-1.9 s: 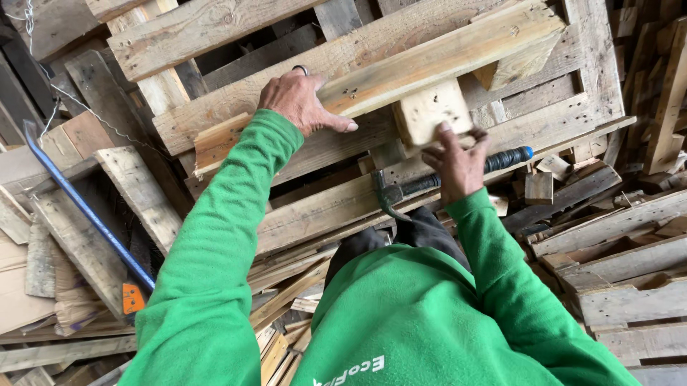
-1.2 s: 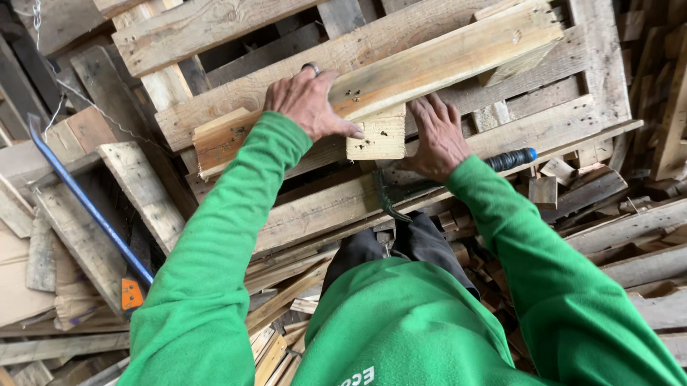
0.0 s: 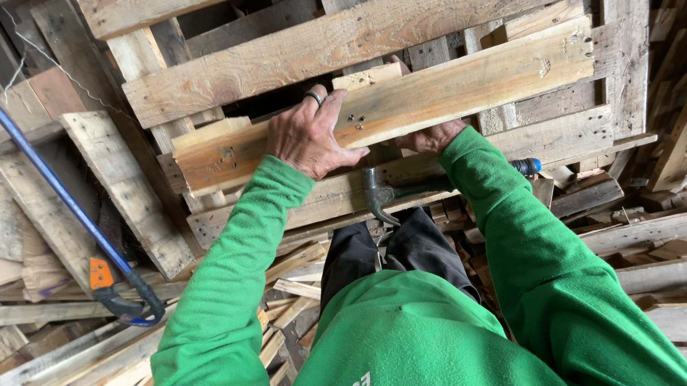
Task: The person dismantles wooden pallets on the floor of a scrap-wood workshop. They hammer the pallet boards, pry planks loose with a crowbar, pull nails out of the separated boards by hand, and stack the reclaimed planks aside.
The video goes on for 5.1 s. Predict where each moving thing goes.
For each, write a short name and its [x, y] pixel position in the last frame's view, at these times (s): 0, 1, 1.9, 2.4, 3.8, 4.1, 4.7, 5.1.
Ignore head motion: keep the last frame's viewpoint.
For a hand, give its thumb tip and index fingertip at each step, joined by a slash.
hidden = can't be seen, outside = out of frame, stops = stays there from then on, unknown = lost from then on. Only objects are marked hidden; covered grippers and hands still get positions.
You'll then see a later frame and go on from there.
long pale plank with end blocks: [386, 107] [383, 113] [379, 76] [376, 81] [380, 98] [381, 99] [380, 109] [380, 109]
square wooden block: [368, 81] [366, 83] [371, 50] [371, 50] [366, 68] [366, 69] stops
left hand: [364, 156]/[340, 93] [361, 152]/[339, 90] [179, 95]/[193, 98] [362, 138]/[336, 69] [366, 136]/[345, 82] [366, 136]/[347, 78] [174, 134]/[199, 131] [278, 211]/[285, 190]
right hand: [420, 71]/[399, 70] [436, 67]/[392, 61] [415, 156]/[424, 123] [406, 145]/[422, 96] [374, 119]/[386, 51] [374, 128]/[389, 51] [442, 191]/[443, 152] [464, 172]/[469, 149]

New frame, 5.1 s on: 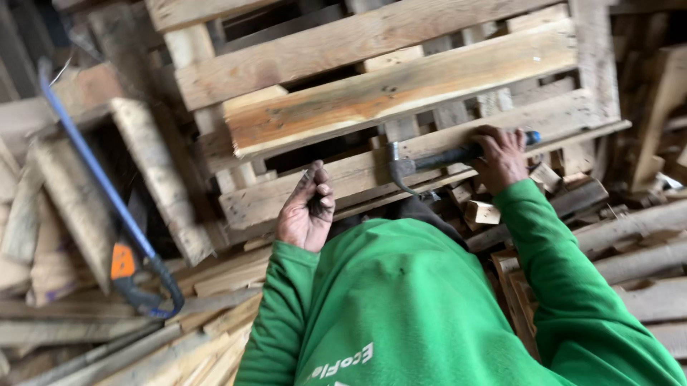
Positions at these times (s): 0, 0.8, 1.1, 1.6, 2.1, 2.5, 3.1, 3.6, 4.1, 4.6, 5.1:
claw hammer with blue-tipped grip: [453, 155] [425, 192] [452, 183] [457, 140] [451, 145] [451, 148] [455, 149] [454, 153] [461, 158] [484, 160] [482, 148]
bunch of nails: hidden [367, 155] [375, 135] [365, 85] [365, 91] [365, 95] [402, 114] [390, 72] [396, 83] [407, 94] [408, 92]
left hand: [309, 185]/[315, 167] [362, 157]/[374, 162] [373, 140]/[377, 141] [378, 87]/[377, 83] [316, 51]/[317, 56] [354, 66]/[363, 62] [405, 89]/[411, 93] [412, 68]/[410, 77] [416, 87]/[411, 79] [421, 100]/[422, 89] [419, 96]/[423, 87]
right hand: [469, 159]/[472, 137] [444, 220]/[462, 204] [461, 214]/[459, 215] [459, 174]/[456, 187] [453, 178]/[451, 193] [451, 181]/[446, 195] [454, 172]/[439, 191] [451, 176]/[441, 191] [453, 187]/[447, 200] [469, 197]/[459, 205] [479, 190]/[469, 197]

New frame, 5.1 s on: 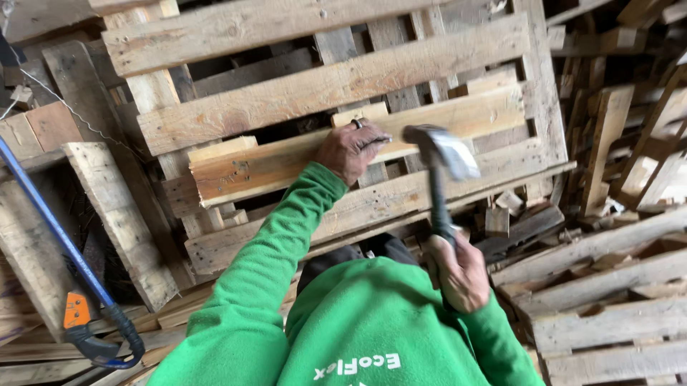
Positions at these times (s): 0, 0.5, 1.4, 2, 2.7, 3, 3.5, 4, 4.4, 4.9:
claw hammer with blue-tipped grip: [440, 204] [445, 196] [432, 196] [424, 196] [421, 196] [404, 190] [522, 172] [554, 239] [626, 148] [453, 150]
bunch of nails: [374, 142] hidden hidden [322, 105] [333, 120] [343, 130] [296, 119] [293, 118] [293, 117] [287, 119]
left hand: [385, 146]/[388, 137] [329, 100]/[330, 85] [335, 100]/[337, 91] [338, 96]/[339, 94] [345, 116]/[341, 108] [356, 131]/[353, 121] [300, 113]/[298, 104] [296, 112]/[297, 106] stops
right hand: [440, 239]/[432, 243] [454, 223]/[447, 233] [659, 291]/[598, 282] [423, 210]/[424, 220] [422, 217]/[423, 232] [408, 218]/[409, 227] [444, 200]/[428, 200] [486, 192]/[457, 203] outside/[663, 220] [455, 205]/[448, 221]

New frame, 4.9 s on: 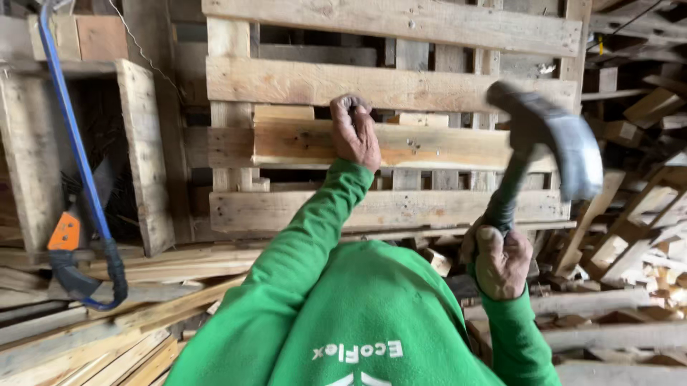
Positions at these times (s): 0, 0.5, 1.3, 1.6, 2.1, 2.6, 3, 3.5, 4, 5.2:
long pale plank with end blocks: [408, 147] [408, 147] [408, 147] [408, 147] [408, 147] [408, 147] [407, 159] [451, 186] [563, 216] [517, 149]
square wooden block: [421, 120] [421, 120] [421, 120] [421, 120] [421, 120] [421, 120] [416, 132] [442, 163] [537, 189] hidden
claw hammer with blue-tipped grip: [513, 182] [451, 206] [233, 196] [139, 152] [134, 136] stops
five-slat wooden pallet: [410, 90] [410, 90] [410, 90] [410, 90] [410, 90] [410, 90] [410, 90] [410, 90] [410, 105] [386, 107]
left hand: [359, 109]/[361, 104] [380, 99]/[381, 92] [119, 153]/[109, 145] [119, 154]/[88, 144] [118, 163]/[90, 154] [199, 141]/[191, 130] [378, 158]/[366, 128] [417, 196]/[388, 204] [492, 221]/[481, 198] [454, 242]/[424, 230]
right hand: [489, 233]/[473, 247] [444, 234]/[428, 252] [275, 208]/[297, 214] [174, 176]/[199, 183] [170, 112]/[170, 118] [340, 174]/[326, 173] [442, 155]/[446, 145] [427, 231]/[417, 210] [558, 235]/[544, 228] [515, 175]/[502, 172]

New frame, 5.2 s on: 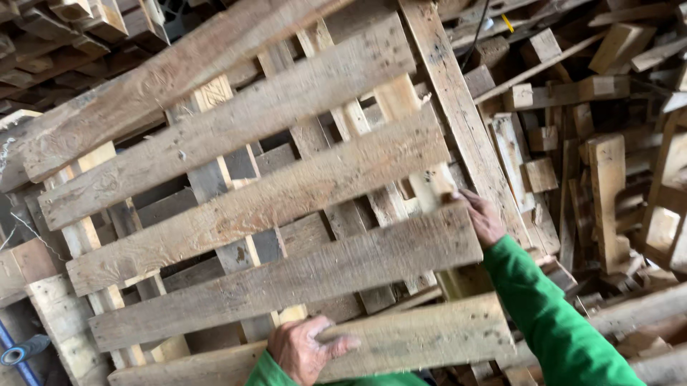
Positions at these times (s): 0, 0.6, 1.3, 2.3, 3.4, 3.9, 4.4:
long pale plank with end blocks: [429, 177] [419, 159] [425, 154] [425, 150] [292, 357] hidden hidden
five-slat wooden pallet: [242, 212] [257, 225] [258, 225] [256, 226] [253, 166] stops
left hand: [354, 345]/[329, 331] [365, 319]/[343, 314] [379, 267]/[364, 250] [355, 157]/[321, 115] outside [272, 321]/[262, 309] [275, 305]/[270, 291]
right hand: [456, 196]/[447, 194] [448, 197]/[438, 199] [446, 191]/[438, 190] [450, 187]/[443, 197] [323, 312]/[314, 302] [258, 322]/[226, 327] [253, 310]/[242, 305]

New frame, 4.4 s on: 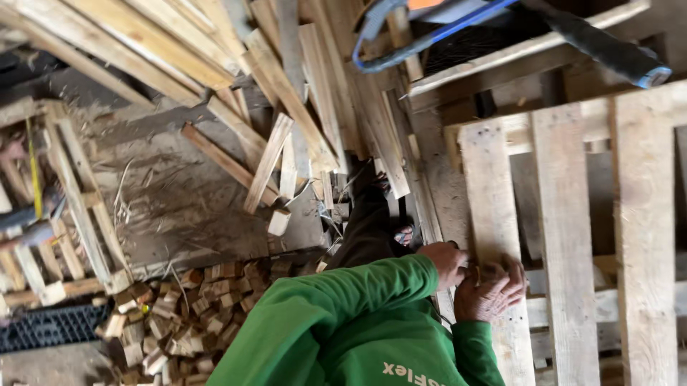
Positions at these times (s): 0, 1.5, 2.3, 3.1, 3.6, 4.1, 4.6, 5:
short reddish-tan plank: [384, 137] [384, 137] [384, 137] [384, 137] [381, 120] [353, 208] [333, 188] [327, 174]
left hand: [465, 275]/[468, 259] [305, 265]/[303, 252] [305, 253]/[302, 246] [312, 250]/[307, 245] [318, 249]/[313, 241] [302, 232]/[302, 233] [321, 175]/[325, 182] [316, 173]/[322, 177]
right hand: [474, 264]/[491, 264] [312, 214]/[318, 213] [318, 149]/[334, 144] [373, 173]/[383, 172] [372, 167]/[395, 158] [330, 242]/[332, 249] [352, 182]/[374, 166] [380, 131]/[390, 116]

